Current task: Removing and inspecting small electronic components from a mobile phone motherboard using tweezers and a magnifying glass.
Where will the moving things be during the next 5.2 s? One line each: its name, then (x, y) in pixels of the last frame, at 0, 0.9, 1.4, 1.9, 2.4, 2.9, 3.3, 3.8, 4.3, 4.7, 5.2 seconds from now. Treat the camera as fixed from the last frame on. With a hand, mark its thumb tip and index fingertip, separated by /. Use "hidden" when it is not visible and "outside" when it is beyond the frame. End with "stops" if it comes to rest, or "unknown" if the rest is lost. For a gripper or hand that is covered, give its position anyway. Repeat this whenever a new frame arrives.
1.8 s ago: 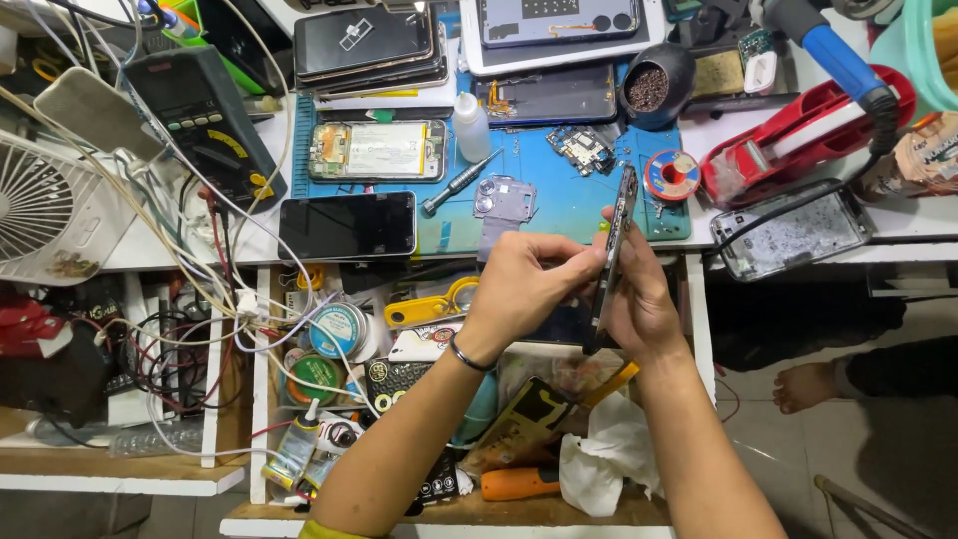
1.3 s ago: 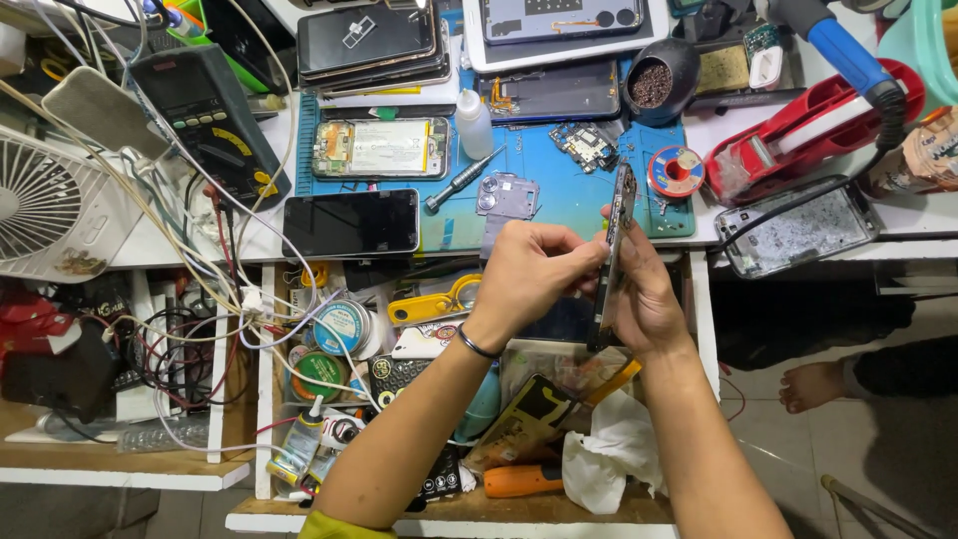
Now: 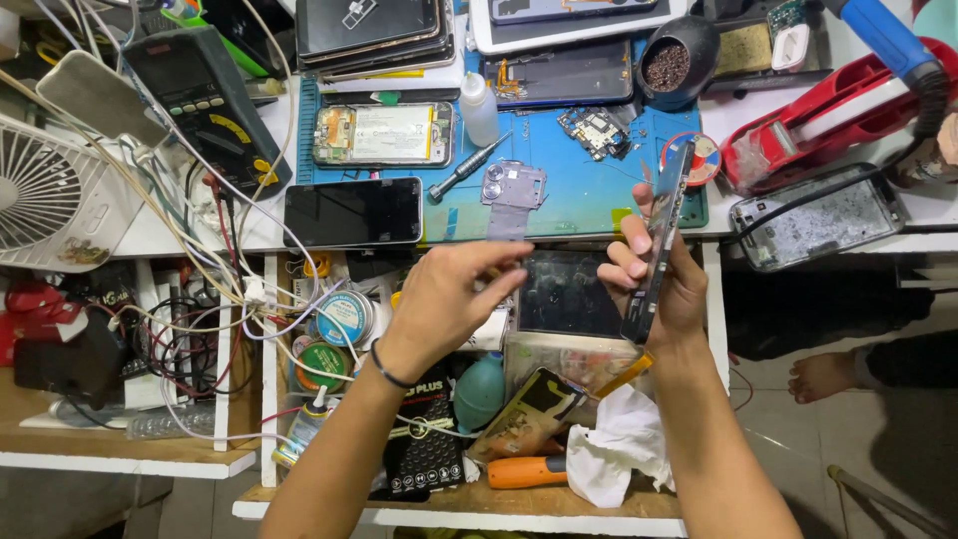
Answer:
curved metal tweezers: hidden (472, 303) (460, 283) (495, 256) (533, 225) (547, 212) (546, 211) (545, 212) (543, 205) (528, 208) (529, 207)
left hand: (517, 276)/(530, 251) (460, 308)/(455, 304) (457, 287)/(452, 283) (498, 275)/(506, 250) (530, 234)/(541, 221) (547, 214)/(551, 207) (546, 209)/(551, 204) (545, 212)/(552, 205) (531, 211)/(542, 207) (534, 202)/(549, 200) (538, 201)/(552, 199)

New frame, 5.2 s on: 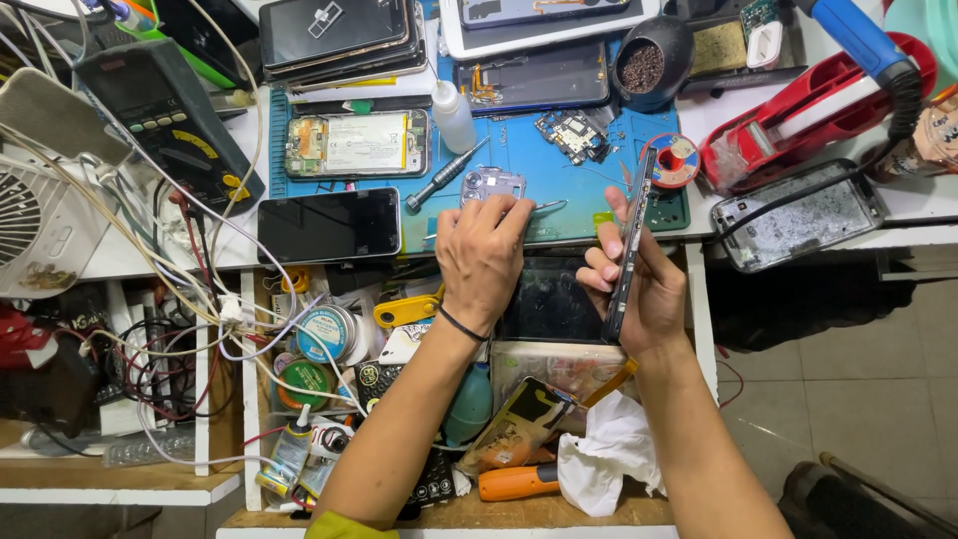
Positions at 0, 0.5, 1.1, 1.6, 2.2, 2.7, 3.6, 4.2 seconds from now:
opened black smartphone with exposed battery: (630, 244) (630, 245) (621, 238) (605, 248) (603, 251) (600, 252) (617, 251) (632, 253)
left hand: (518, 210)/(531, 208) (517, 213)/(530, 209) (498, 216)/(509, 209) (498, 213)/(505, 209) (499, 213)/(505, 205) (500, 211)/(506, 201) stops
right hand: (641, 233)/(607, 191) (643, 233)/(609, 191) (631, 233)/(613, 189) (620, 235)/(623, 192) (609, 236)/(624, 190) (610, 243)/(632, 206) (632, 236)/(615, 187) (639, 236)/(598, 188)

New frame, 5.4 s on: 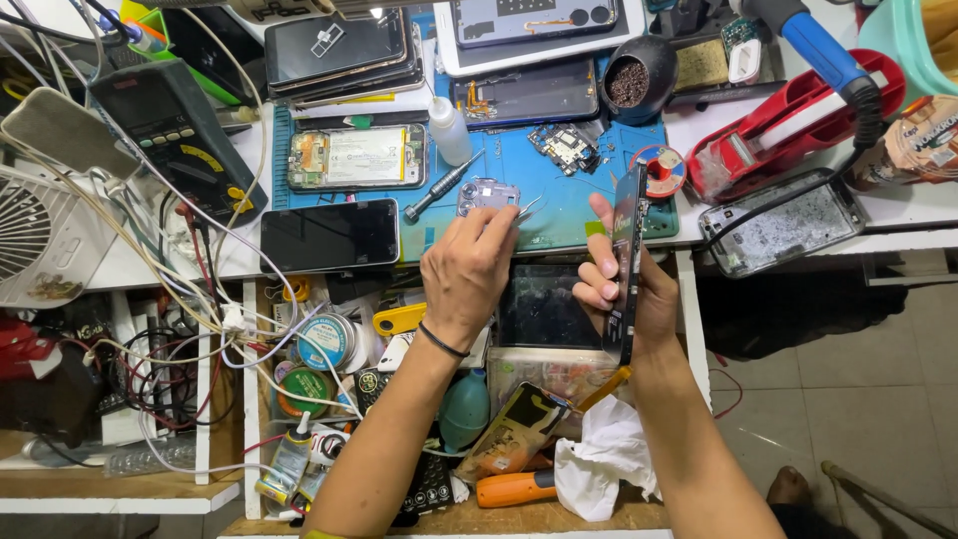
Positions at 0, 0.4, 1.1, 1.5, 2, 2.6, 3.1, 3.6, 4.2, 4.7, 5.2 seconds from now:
curved metal tweezers: (513, 219) (527, 228) (526, 227) (523, 224) (526, 224) (522, 237) (510, 226) (494, 220) (500, 222) stops
left hand: (509, 227)/(515, 215) (520, 230)/(529, 228) (516, 231)/(529, 229) (516, 229)/(527, 225) (520, 234)/(523, 229) (523, 247)/(522, 232) (503, 233)/(516, 226) (511, 217)/(527, 210) stops
right hand: (635, 246)/(591, 196) (633, 243)/(591, 197) (633, 241)/(591, 198) (632, 241)/(594, 198) (632, 248)/(595, 206) (626, 241)/(594, 216) (623, 241)/(592, 213) (633, 242)/(600, 209) stops

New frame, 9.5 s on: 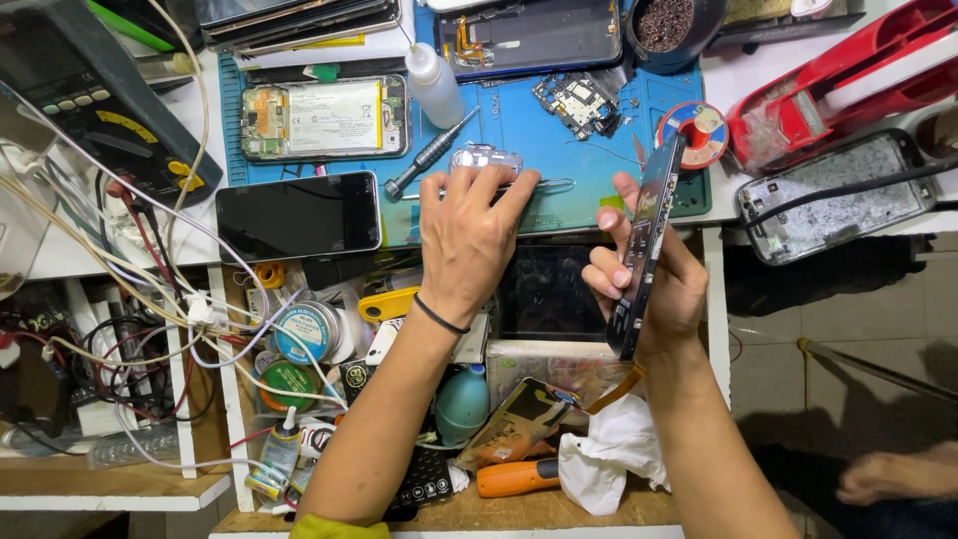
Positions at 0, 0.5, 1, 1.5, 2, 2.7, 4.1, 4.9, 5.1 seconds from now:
curved metal tweezers: (500, 187) (526, 208) (529, 210) stops
left hand: (516, 188)/(534, 176) (527, 212)/(533, 199) (530, 210)/(534, 202) (533, 210)/(535, 202) (536, 209)/(537, 201) stops

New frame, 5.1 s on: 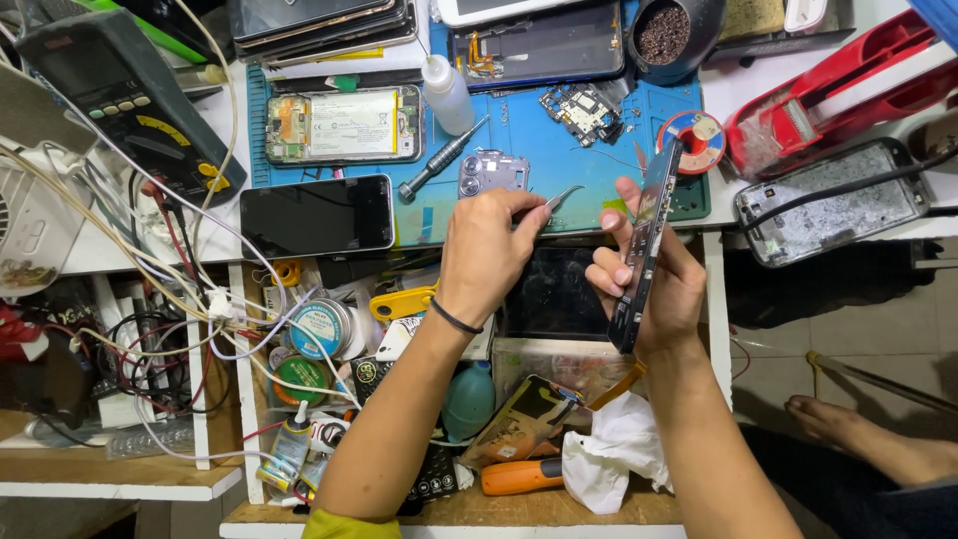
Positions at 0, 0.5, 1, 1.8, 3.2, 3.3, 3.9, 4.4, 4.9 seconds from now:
opened black smartphone with exposed battery: (647, 244) (647, 243) (640, 242) (597, 161) (578, 174) stops
curved metal tweezers: (539, 213) (537, 210) (525, 203) (450, 179) (498, 186) stops
left hand: (544, 210)/(546, 204) (542, 209)/(546, 202) (526, 205)/(531, 196) (458, 179)/(467, 172) (502, 184)/(516, 179) stops
right hand: (660, 222)/(619, 180) (660, 222)/(619, 179) (652, 220)/(615, 179) (602, 135)/(562, 101) (586, 142)/(555, 108) stops

